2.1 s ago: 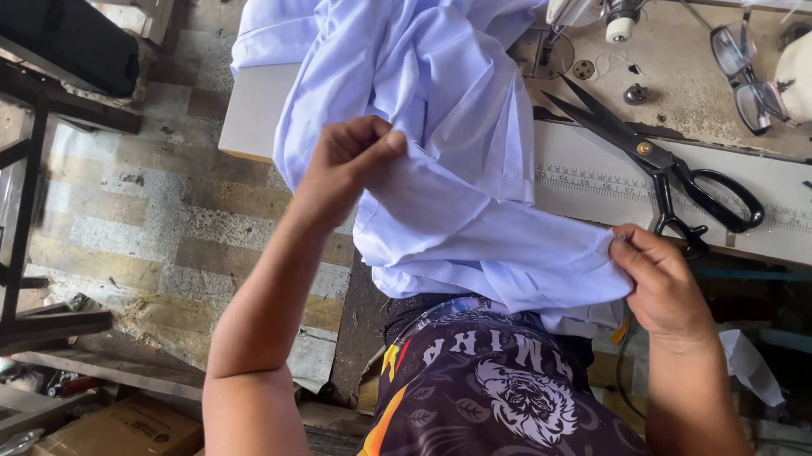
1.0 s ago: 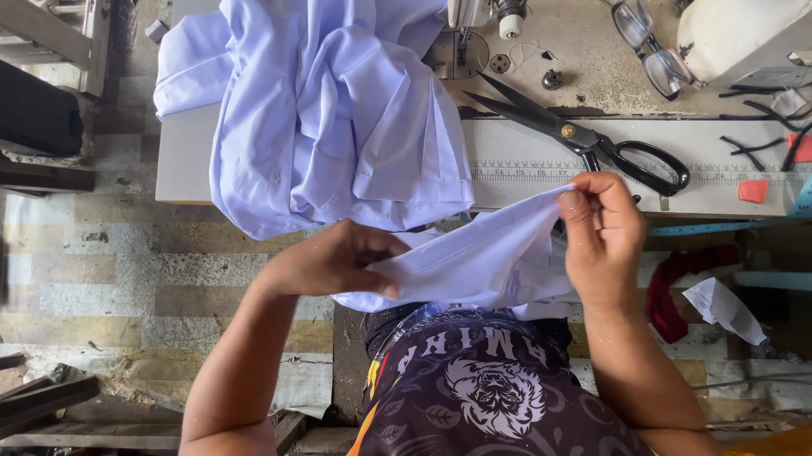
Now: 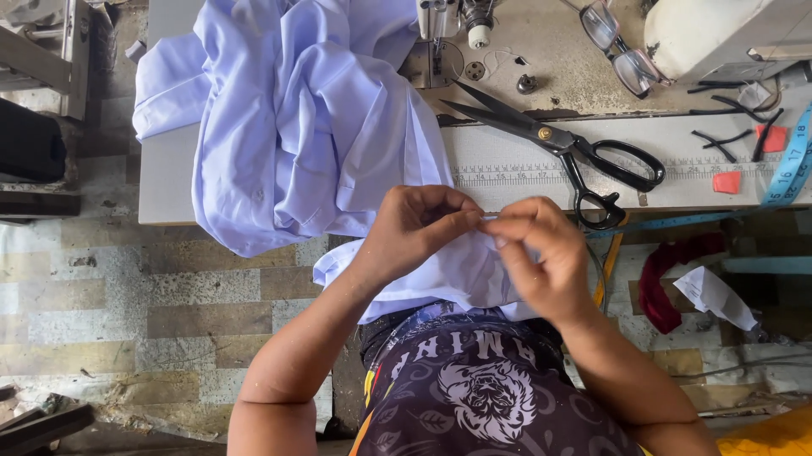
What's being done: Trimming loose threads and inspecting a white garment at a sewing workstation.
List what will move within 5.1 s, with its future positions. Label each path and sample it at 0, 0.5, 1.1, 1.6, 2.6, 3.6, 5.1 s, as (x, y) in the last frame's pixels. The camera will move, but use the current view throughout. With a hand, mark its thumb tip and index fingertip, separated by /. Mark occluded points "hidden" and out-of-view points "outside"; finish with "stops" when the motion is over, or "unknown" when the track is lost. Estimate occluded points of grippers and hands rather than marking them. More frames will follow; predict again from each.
lavender-white garment: (450, 272) (454, 276) (455, 272) (445, 265) (422, 271) stops
lavender-white collared shirt: (302, 123) (302, 123) (302, 123) (302, 123) (268, 90) (301, 99) (299, 133)
left hand: (480, 214)/(478, 217) (478, 229)/(469, 217) (456, 206)/(457, 204) (454, 295)/(446, 295) (151, 88)/(172, 82) (334, 49)/(360, 37) (230, 50)/(220, 62)
right hand: (504, 227)/(488, 224) (465, 232)/(467, 228) (466, 237)/(473, 227) (481, 296)/(473, 291) (365, 123)/(347, 113) (408, 275)/(406, 270) (469, 190)/(475, 152)

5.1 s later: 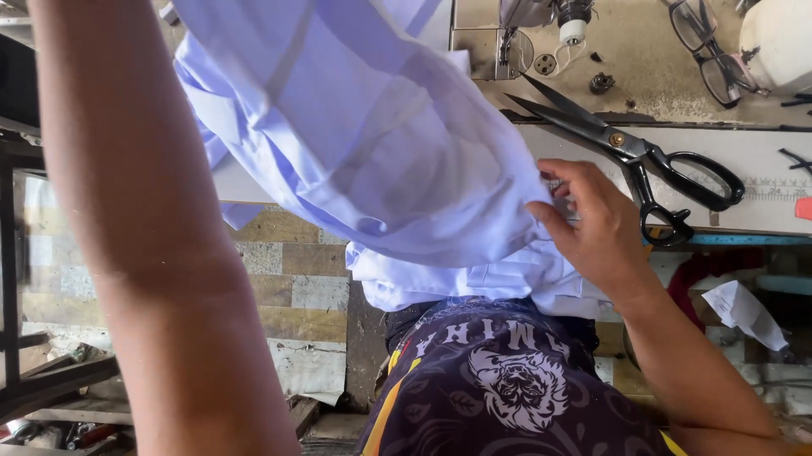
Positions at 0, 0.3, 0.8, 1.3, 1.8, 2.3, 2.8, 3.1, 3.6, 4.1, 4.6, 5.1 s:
lavender-white collared shirt: (362, 133) (354, 130) (349, 152) (359, 141) (479, 306) (456, 269) (448, 269) (452, 268) (438, 266) (435, 267) (436, 266) (442, 265)
black tailor's scissors: (622, 142) (622, 142) (622, 142) (622, 142) (622, 142) (622, 142) (622, 142) (620, 142) (662, 190) (595, 287) (598, 290) (589, 287)
left hand: (299, 41)/(289, 54) (306, 42)/(307, 47) (365, 61)/(399, 60) (351, 115)/(373, 69) (501, 280)/(481, 289) (495, 273)/(498, 267) (557, 281)/(560, 260) (546, 254)/(538, 256) (524, 241)/(522, 240) (534, 255)/(535, 251) (536, 257)/(538, 249) (541, 267)/(542, 257)
right hand: (529, 203)/(541, 165) (523, 192)/(526, 168) (424, 239)/(425, 157) (464, 234)/(446, 234) (770, 332)/(741, 319) (534, 282)/(531, 253) (578, 270)/(567, 238) (583, 156)/(589, 125) (627, 186)/(626, 175) (572, 274)/(567, 266) (579, 275)/(569, 269) (573, 266)/(561, 263)

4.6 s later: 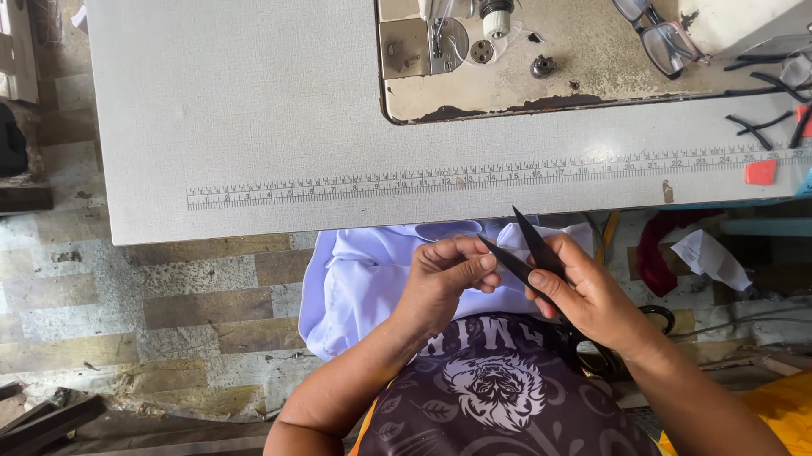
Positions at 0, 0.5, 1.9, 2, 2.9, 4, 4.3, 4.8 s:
black tailor's scissors: (558, 284) (549, 284) (575, 292) (589, 258) (584, 271) (568, 290) (557, 292) (559, 295)
left hand: (492, 261)/(493, 250) (497, 271)/(497, 259) (485, 282)/(488, 274) (482, 283)/(485, 275) (504, 275)/(500, 270) (493, 268)/(498, 264) (494, 276)/(500, 272) (491, 266)/(496, 265)
right hand: (535, 274)/(526, 269) (527, 269)/(515, 267) (551, 262)/(541, 257) (576, 249)/(575, 234) (540, 253)/(551, 236) (535, 277)/(530, 276) (528, 275)/(520, 273) (528, 274)/(521, 270)

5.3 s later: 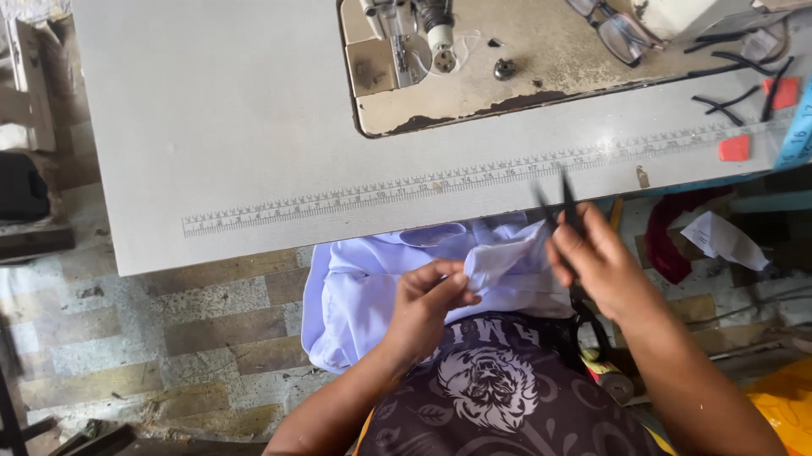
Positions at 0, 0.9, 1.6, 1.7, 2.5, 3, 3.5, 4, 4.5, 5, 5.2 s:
lavender-white collared shirt: (393, 279) (398, 284) (404, 277) (404, 277) (405, 289) (390, 325) (397, 279) (394, 278) (410, 287) (405, 286) (403, 288)
black tailor's scissors: (574, 253) (554, 274) (549, 311) (546, 310) (502, 142) (490, 133) stops
left hand: (465, 281)/(469, 275) (480, 271)/(477, 285) (480, 298)/(477, 286) (480, 300)/(478, 290) (427, 279)/(435, 276) (407, 269)/(427, 253) (419, 278)/(426, 304) (423, 297)/(421, 322) (419, 285)/(428, 277) (422, 261)/(450, 295) (422, 262)/(455, 286)
right hand: (553, 241)/(553, 233) (495, 267)/(502, 240) (509, 299)/(508, 297) (507, 298)/(505, 298) (438, 170)/(402, 152) (456, 268)/(442, 250) (465, 307)/(473, 290) (452, 271)/(453, 279) (468, 274)/(462, 272) (471, 272)/(469, 267) (447, 282)/(444, 280)

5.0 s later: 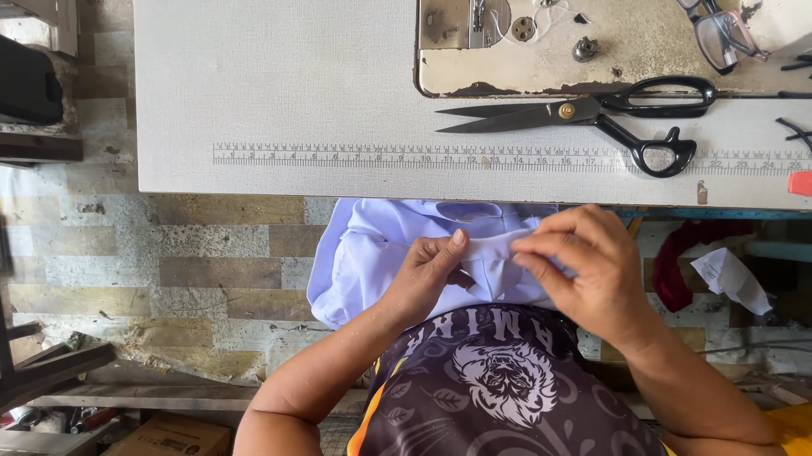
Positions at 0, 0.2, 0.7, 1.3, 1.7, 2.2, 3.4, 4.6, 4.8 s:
lavender-white collared shirt: (444, 253) (442, 255) (422, 251) (425, 249) (420, 248) (417, 250) (448, 255) (437, 253) (439, 246)
left hand: (466, 232)/(484, 272) (466, 232)/(491, 264) (496, 272)/(492, 260) (501, 274)/(498, 263) (484, 263)/(490, 265) (482, 252)/(489, 270) (495, 254)/(505, 258) (465, 277)/(459, 290) (464, 267)/(457, 274)
right hand: (520, 251)/(520, 246) (492, 256)/(492, 253) (491, 250)/(488, 247) (517, 256)/(501, 226) (509, 258)/(512, 257) (505, 263)/(510, 266) (522, 253)/(518, 263) (523, 256)/(525, 260) (529, 259)/(531, 245)

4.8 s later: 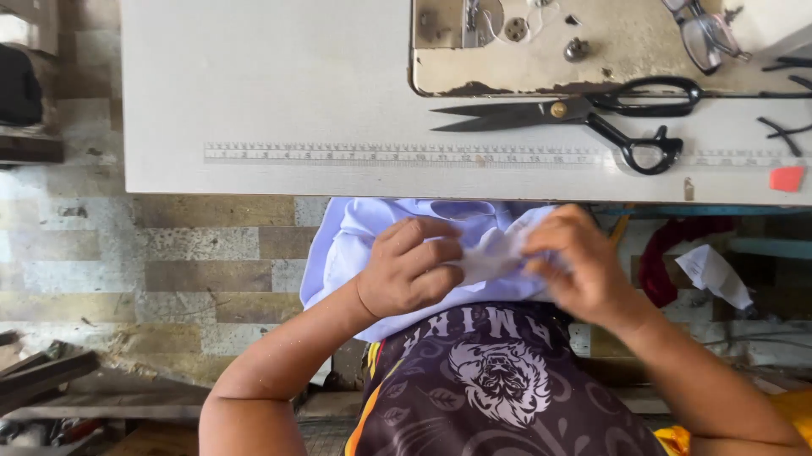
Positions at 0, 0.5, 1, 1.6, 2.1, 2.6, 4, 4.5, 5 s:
lavender-white collared shirt: (438, 253) (444, 264) (418, 262) (423, 280) (438, 272) stops
left hand: (463, 273)/(456, 280) (478, 249)/(485, 224) (490, 283)/(494, 217) (470, 278)/(502, 211) (478, 257)/(491, 205) (477, 244)/(486, 203) (475, 242)/(482, 198) (449, 256)/(462, 202) (472, 279)/(475, 241)
right hand: (525, 265)/(526, 252) (545, 260)/(557, 247) (526, 266)/(530, 266) (524, 267)/(533, 261) (508, 261)/(509, 252) (516, 264)/(514, 260) (500, 271)/(494, 267) (543, 269)/(524, 239) (519, 273)/(513, 241)

